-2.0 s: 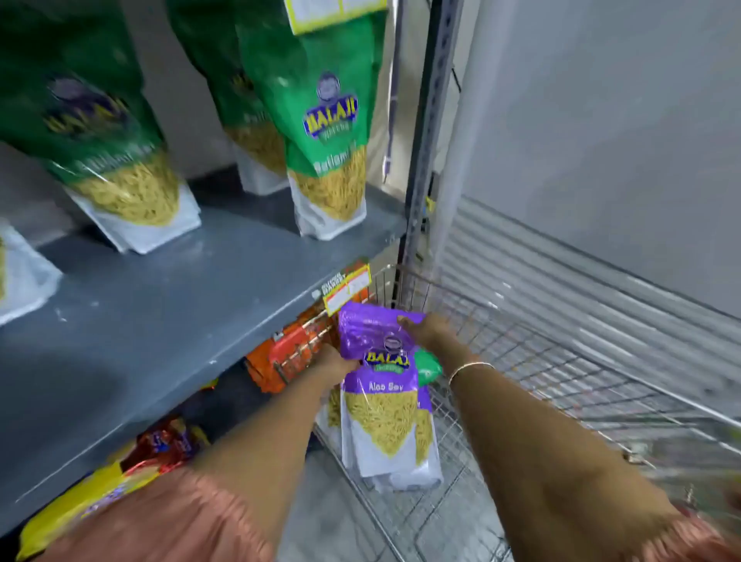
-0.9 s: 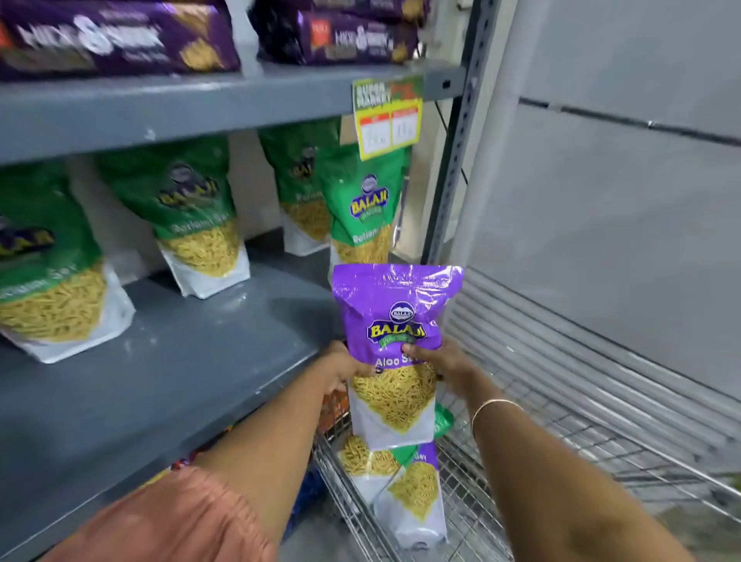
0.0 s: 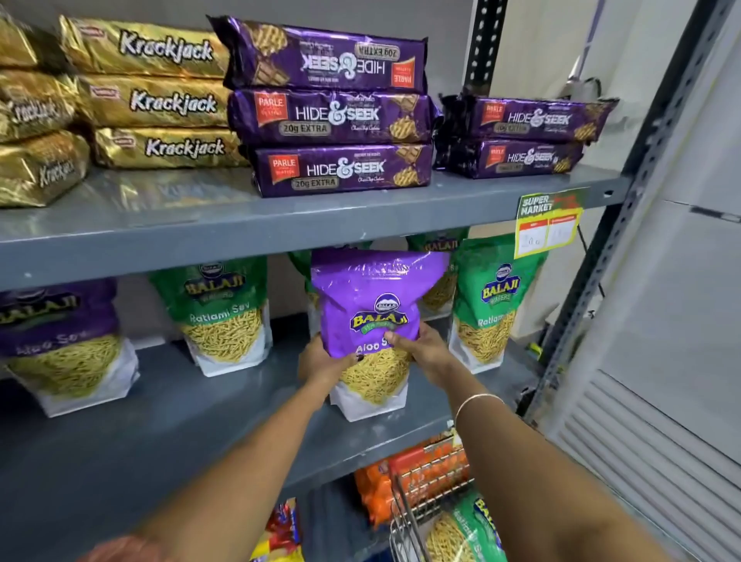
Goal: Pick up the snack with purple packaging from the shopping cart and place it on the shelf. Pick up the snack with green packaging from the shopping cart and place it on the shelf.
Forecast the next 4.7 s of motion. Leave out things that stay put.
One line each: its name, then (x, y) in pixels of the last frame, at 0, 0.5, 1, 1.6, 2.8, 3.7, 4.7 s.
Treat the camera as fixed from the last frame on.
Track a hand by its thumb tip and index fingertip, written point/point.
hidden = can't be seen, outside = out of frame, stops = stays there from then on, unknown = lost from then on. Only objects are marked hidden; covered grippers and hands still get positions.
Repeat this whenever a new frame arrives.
green Balaji Ratlami Sev pouch: (465, 534) (465, 534) (484, 546) (489, 551) (257, 382) (203, 380) (203, 380)
left hand: (361, 359)/(336, 341) (448, 441)/(437, 424) (463, 509)/(442, 501) (479, 541)/(447, 517) (250, 386)/(232, 353) (284, 431)/(255, 396) outside
right hand: (385, 343)/(385, 326) (486, 406)/(492, 408) (493, 552)/(499, 559) (499, 543)/(505, 541) (280, 359)/(286, 332) (333, 404)/(336, 388) outside

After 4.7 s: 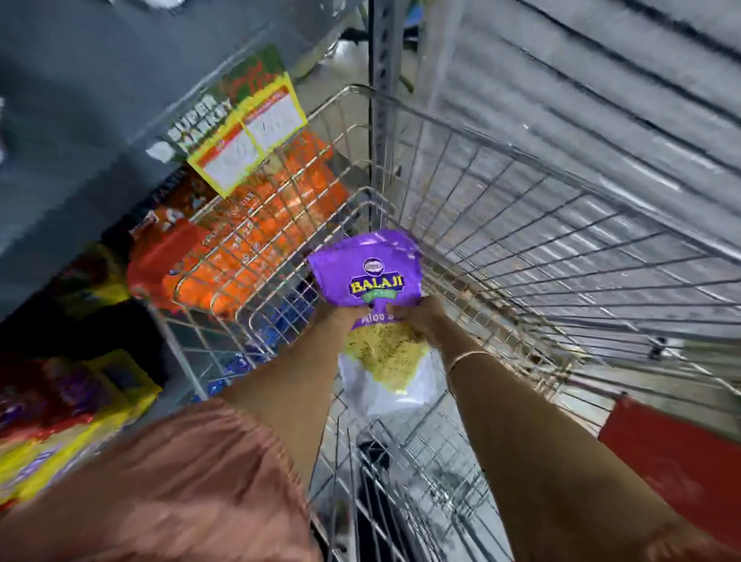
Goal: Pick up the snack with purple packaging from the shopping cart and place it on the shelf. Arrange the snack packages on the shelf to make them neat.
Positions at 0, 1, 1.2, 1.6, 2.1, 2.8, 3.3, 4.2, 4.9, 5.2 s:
left hand: (375, 309)/(360, 311) outside unknown

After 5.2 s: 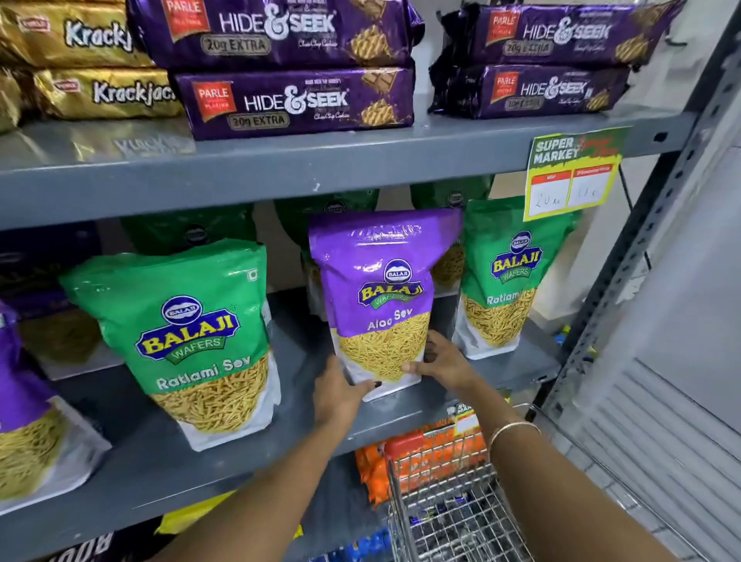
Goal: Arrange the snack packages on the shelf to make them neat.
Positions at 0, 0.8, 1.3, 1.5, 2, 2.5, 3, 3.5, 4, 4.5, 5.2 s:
purple Balaji Aloo Sev pouch: (382, 304) (403, 300) (403, 300) (403, 300) (403, 300) (403, 300) (403, 300) (403, 300) (403, 300) (394, 301) (381, 302)
green Balaji Ratlami Sev pouch: (192, 345) (208, 344) (227, 341) (225, 340) (223, 340) (204, 344) (204, 344) (204, 344) (215, 338) (208, 343) (208, 343)
purple Balaji Aloo Sev pouch: (29, 423) (29, 423) (29, 423) (29, 423) (29, 423) (17, 385) (19, 378) outside stops
left hand: (377, 381)/(348, 366) (216, 436)/(183, 413) (224, 431)/(207, 403) (218, 432)/(203, 402) (142, 477)/(123, 443) outside outside (177, 469)/(149, 430) (221, 429)/(191, 403) (371, 380)/(327, 343) (368, 377)/(336, 348)
right hand: (401, 371)/(406, 340) (246, 426)/(283, 371) (246, 423)/(276, 375) (250, 423)/(275, 375) (241, 423)/(287, 366) (40, 497)/(81, 432) (21, 489)/(69, 437) (243, 433)/(297, 412) (256, 412)/(279, 386) (392, 370)/(408, 354) (385, 366)/(410, 343)

